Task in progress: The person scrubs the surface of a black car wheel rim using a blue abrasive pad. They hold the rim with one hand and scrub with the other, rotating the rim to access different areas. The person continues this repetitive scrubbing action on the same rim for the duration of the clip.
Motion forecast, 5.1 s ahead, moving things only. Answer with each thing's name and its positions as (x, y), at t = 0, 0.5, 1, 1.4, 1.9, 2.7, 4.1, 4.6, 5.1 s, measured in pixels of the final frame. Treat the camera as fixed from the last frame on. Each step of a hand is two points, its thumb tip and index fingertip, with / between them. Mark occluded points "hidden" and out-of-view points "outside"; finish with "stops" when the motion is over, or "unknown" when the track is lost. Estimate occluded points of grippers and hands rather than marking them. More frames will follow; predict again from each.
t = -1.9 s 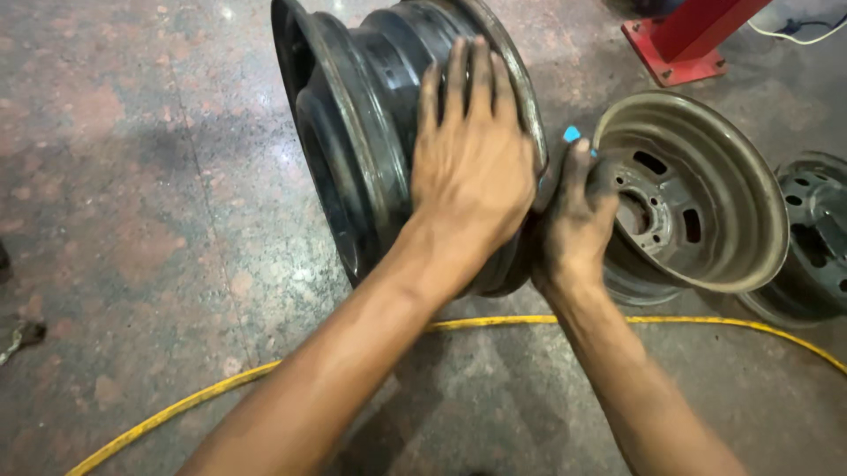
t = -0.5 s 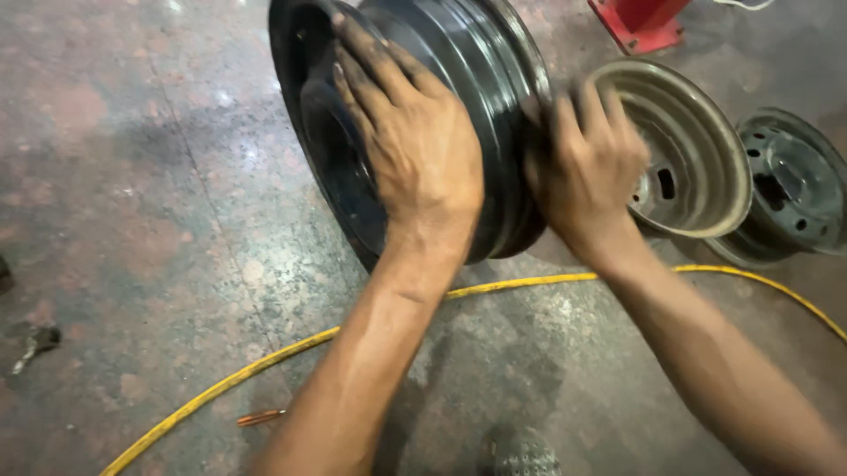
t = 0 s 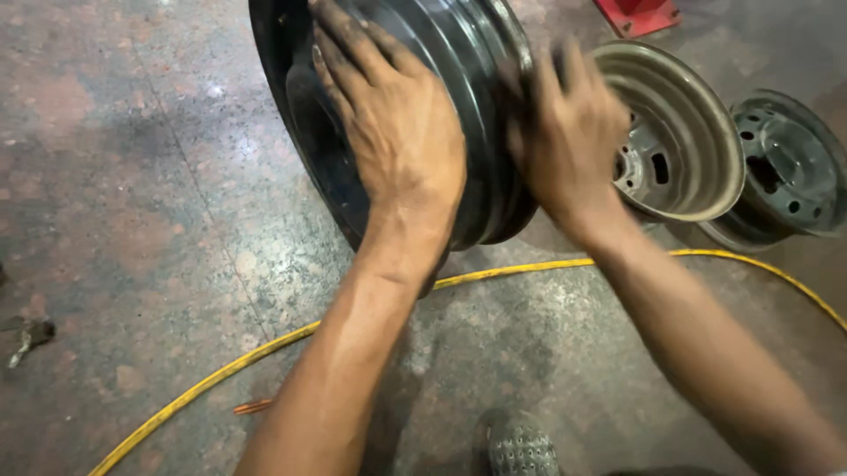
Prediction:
black steel wheel rim: (390, 112) (392, 118) (392, 122) (392, 124) (380, 134) (385, 135) (387, 122) (380, 124) (376, 130)
blue and dark abrasive pad: (519, 93) (534, 129) (511, 49) (533, 125) (506, 54) (511, 59) (540, 117) (506, 41) (518, 85)
left hand: (404, 66)/(350, 14) (402, 76)/(351, 20) (403, 84)/(352, 30) (402, 87)/(351, 33) (404, 89)/(357, 46) (404, 90)/(357, 43) (411, 88)/(353, 32) (411, 94)/(358, 48) (408, 116)/(364, 69)
right hand: (516, 110)/(539, 66) (522, 118)/(542, 88) (519, 100)/(539, 65) (519, 113)/(539, 82) (512, 84)/(533, 42) (519, 93)/(529, 54) (524, 102)/(551, 64) (503, 60)/(519, 38) (503, 77)/(520, 51)

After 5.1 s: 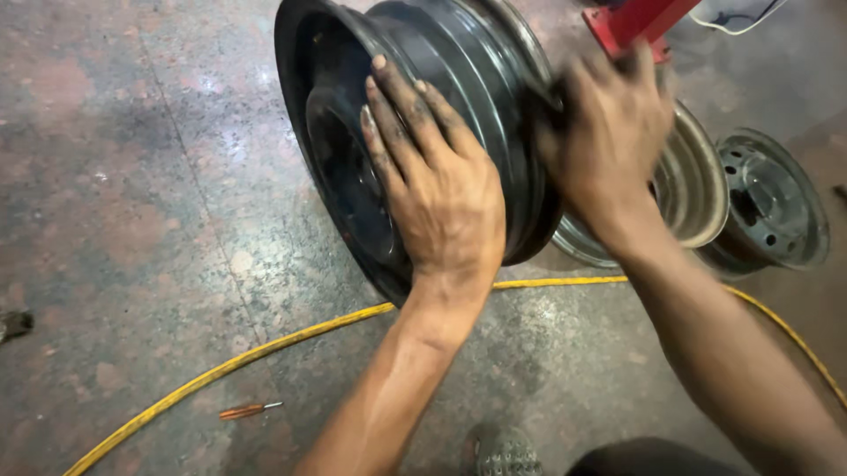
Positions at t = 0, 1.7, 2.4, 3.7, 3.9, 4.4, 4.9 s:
black steel wheel rim: (417, 139) (418, 127) (421, 116) (392, 92) (392, 87) (395, 64) (396, 53)
blue and dark abrasive pad: (551, 106) hidden (607, 78) hidden hidden hidden (517, 118)
left hand: (449, 129)/(413, 80) (466, 84)/(424, 25) (527, 149)/(503, 74) (447, 50)/outside (455, 52)/(414, 2) (452, 60)/outside (441, 50)/outside
right hand: (536, 97)/(557, 74) (555, 76)/(574, 47) (617, 67)/(593, 67) unknown

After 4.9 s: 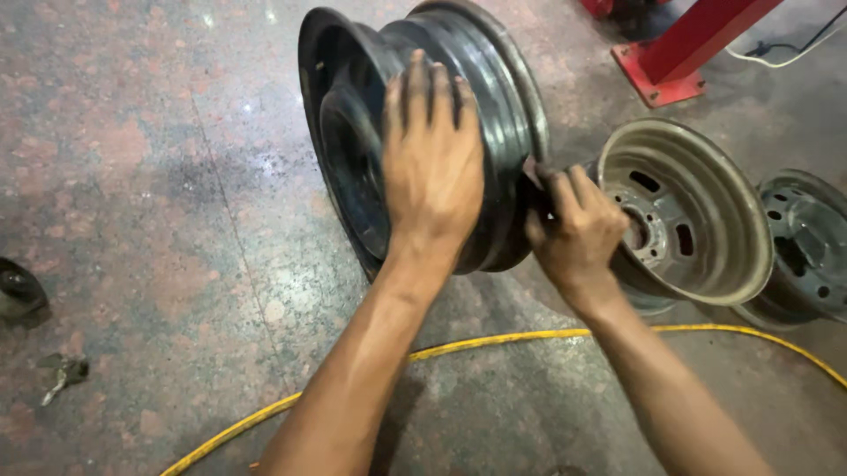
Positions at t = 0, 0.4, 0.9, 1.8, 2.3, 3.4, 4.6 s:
black steel wheel rim: (423, 139) (417, 153) (438, 201) (424, 200) (441, 199) (448, 208) (445, 208)
blue and dark abrasive pad: (540, 190) (524, 174) (526, 215) (520, 130) (547, 136) (531, 135) (536, 200)
left hand: (464, 135)/(453, 79) (451, 219)/(413, 164) (418, 157)/(377, 98) (434, 194)/(394, 138) (448, 194)/(410, 132) (448, 204)/(407, 141) (448, 196)/(405, 134)
right hand: (533, 194)/(541, 166) (517, 186)/(520, 161) (521, 223)/(531, 191) (505, 166)/(520, 131) (522, 173)/(534, 139) (513, 169)/(526, 129) (523, 201)/(537, 162)

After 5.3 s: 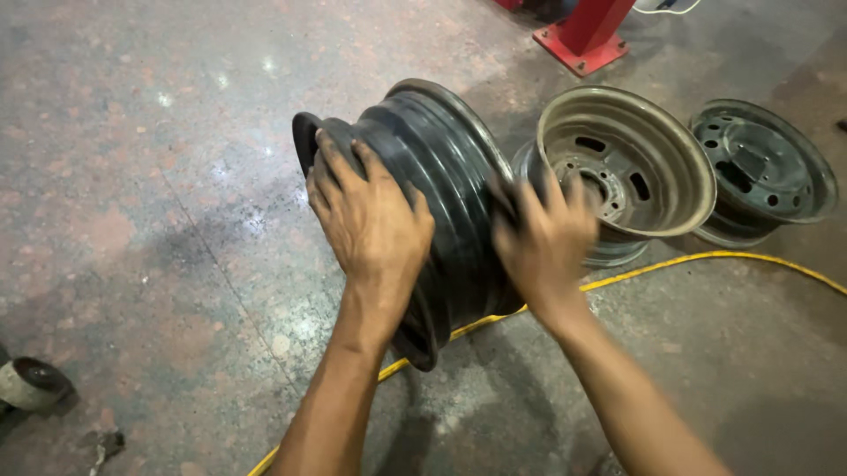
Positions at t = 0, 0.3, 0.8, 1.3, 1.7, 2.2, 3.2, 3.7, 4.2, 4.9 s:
black steel wheel rim: (413, 214) (416, 215) (411, 206) (405, 208) (407, 213) (401, 209) (402, 218) (397, 215) (402, 211) (385, 197)
blue and dark abrasive pad: (507, 201) (485, 152) (518, 224) (497, 178) (460, 118) (522, 220) (472, 144) (508, 222) (462, 127) hidden
left hand: (419, 190)/(355, 139) (419, 194)/(355, 140) (420, 187)/(356, 131) (419, 186)/(354, 130) (423, 198)/(359, 145) (453, 275)/(408, 224) (399, 184)/(344, 152) (397, 177)/(343, 143) (394, 172)/(341, 135) (397, 267)/(360, 245)
right hand: (499, 210)/(512, 179) (489, 188)/(500, 150) (503, 209)/(519, 185) (497, 194)/(507, 161) (462, 147)/(467, 104) (505, 220)/(521, 201) (467, 165)/(479, 127) (492, 207)/(498, 176) (467, 154)/(476, 104) unknown

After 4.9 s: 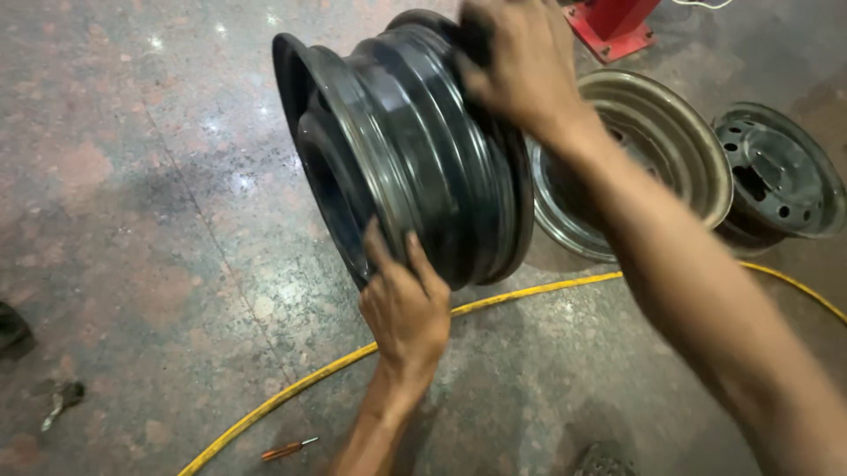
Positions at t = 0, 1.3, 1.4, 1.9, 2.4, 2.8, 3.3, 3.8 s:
black steel wheel rim: (408, 156) (429, 157) (425, 156) (427, 146) (417, 124) (427, 133) (434, 134) (416, 136)
blue and dark abrasive pad: hidden (512, 116) (518, 187) (511, 225) (497, 51) (513, 100) (556, 242) (550, 232)
left hand: (412, 235)/(374, 207) (382, 92)/(333, 61) (379, 83)/(328, 51) (375, 53)/(333, 23) (413, 200)/(385, 186) (405, 141)/(373, 124) (509, 205)/(486, 145) (475, 253)/(469, 212)

